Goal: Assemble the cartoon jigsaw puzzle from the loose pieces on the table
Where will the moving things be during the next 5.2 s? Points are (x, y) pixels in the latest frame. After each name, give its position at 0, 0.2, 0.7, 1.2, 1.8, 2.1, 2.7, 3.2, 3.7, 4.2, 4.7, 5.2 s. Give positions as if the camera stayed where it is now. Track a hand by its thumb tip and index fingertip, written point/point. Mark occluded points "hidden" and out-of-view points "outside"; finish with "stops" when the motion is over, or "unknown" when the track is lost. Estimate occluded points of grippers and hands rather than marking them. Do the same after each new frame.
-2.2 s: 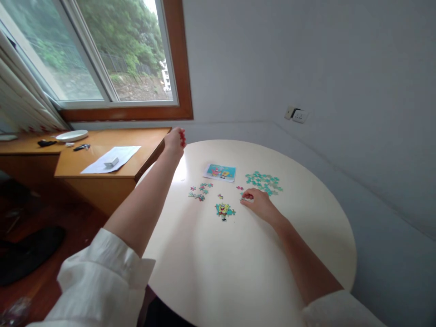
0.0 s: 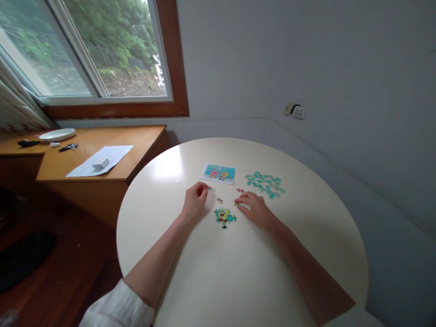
yellow-green puzzle piece: (236, 204) (237, 204) (238, 206) (238, 206) (238, 206) (238, 206) (238, 206) (238, 206) (238, 206) (238, 206) (228, 211) (228, 212)
left hand: (205, 191)/(209, 191) (205, 192)/(209, 191) (199, 187)/(202, 187) (196, 190)/(201, 188) (194, 188)/(199, 186) (188, 183)/(192, 182) (184, 186)/(188, 184) (191, 191)/(190, 190) stops
right hand: (239, 206)/(234, 204) (239, 206)/(235, 203) (243, 200)/(241, 200) (256, 199)/(247, 193) (252, 199)/(245, 196) (251, 200)/(244, 197) (249, 200)/(243, 197) (248, 200)/(242, 197) (248, 200)/(241, 197) (241, 202)/(236, 200) (226, 215)/(228, 214) (225, 218)/(228, 216)

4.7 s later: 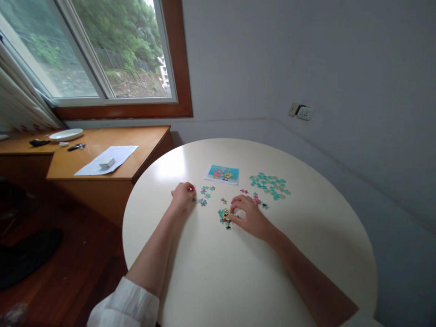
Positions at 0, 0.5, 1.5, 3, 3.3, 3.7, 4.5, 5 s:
pink and blue puzzle piece: hidden hidden (195, 190) (228, 201) stops
left hand: (193, 192)/(194, 190) (193, 191)/(191, 189) (193, 190)/(194, 188) (229, 202)/(224, 204) (230, 202)/(226, 206) (230, 204)/(227, 202) stops
right hand: (229, 215)/(231, 214) (229, 218)/(231, 217) (235, 209)/(234, 211) (232, 207)/(230, 204) (233, 206)/(231, 206) stops

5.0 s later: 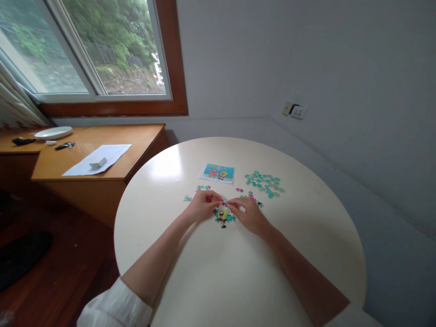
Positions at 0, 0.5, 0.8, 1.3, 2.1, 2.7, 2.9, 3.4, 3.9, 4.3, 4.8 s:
pink and blue puzzle piece: (224, 202) (220, 197) (218, 197) (215, 193) (212, 191) (210, 192) stops
left hand: (225, 204)/(222, 204) (220, 199)/(217, 199) (217, 197)/(214, 197) (213, 190)/(209, 191) (211, 191)/(207, 191) (207, 194)/(208, 194) stops
right hand: (228, 206)/(227, 208) (241, 195)/(236, 196) (247, 197)/(241, 192) (255, 197)/(252, 192) (249, 199)/(245, 198) (239, 202)/(232, 200) (242, 201)/(233, 200) (238, 204)/(233, 203) stops

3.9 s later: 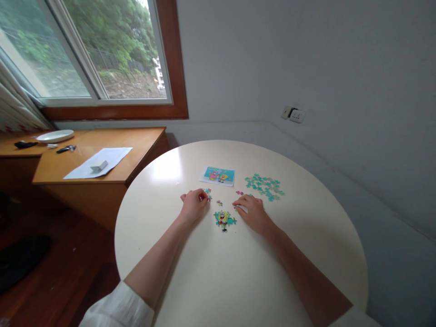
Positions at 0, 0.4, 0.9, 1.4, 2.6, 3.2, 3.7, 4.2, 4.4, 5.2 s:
left hand: (205, 199)/(207, 200) (204, 200)/(207, 201) (206, 200)/(208, 200) (206, 199)/(210, 199) (195, 191)/(198, 192) (196, 192)/(199, 193) (195, 192)/(200, 191) (196, 190)/(198, 190) (201, 195)/(197, 196) (202, 199)/(201, 202)
right hand: (237, 207)/(232, 207) (236, 208)/(232, 207) (236, 208)/(231, 207) (236, 208)/(232, 207) (225, 220)/(215, 215) (224, 228)/(216, 218) (230, 229)/(223, 218) (228, 218)/(224, 211) stops

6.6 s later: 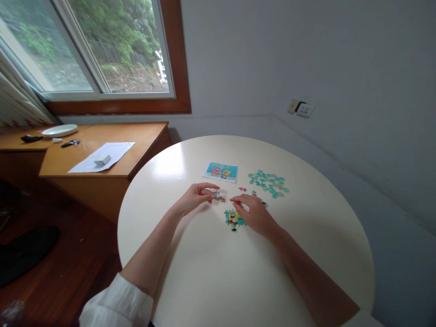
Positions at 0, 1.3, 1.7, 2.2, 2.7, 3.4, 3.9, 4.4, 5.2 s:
teal and pink puzzle piece: (213, 196) (218, 208) (221, 213) (224, 218) stops
left hand: (217, 196)/(219, 190) (216, 207)/(215, 208) (215, 212)/(222, 211) (218, 218)/(223, 216) (218, 219)/(224, 218) (217, 220)/(222, 219) (217, 221)/(221, 221) (220, 219)/(221, 221) (219, 212)/(220, 214)

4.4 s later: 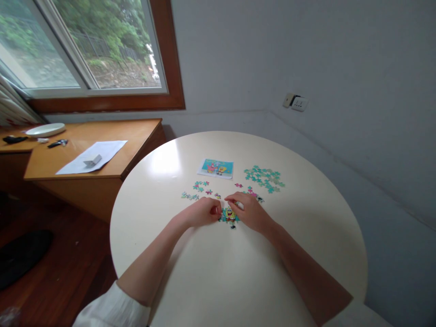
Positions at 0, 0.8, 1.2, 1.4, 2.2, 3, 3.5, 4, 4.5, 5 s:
left hand: (216, 217)/(217, 219) (215, 209)/(216, 212) (214, 207)/(217, 209) (216, 207)/(216, 208) (222, 216)/(217, 212) (219, 208)/(214, 209) (203, 187)/(201, 191) (198, 184)/(197, 188) stops
right hand: (230, 202)/(225, 202) (231, 202)/(225, 202) (230, 202)/(225, 202) (230, 202)/(225, 202) (230, 202)/(224, 203) (230, 203)/(224, 203) (229, 203)/(228, 204) (233, 203)/(234, 206) stops

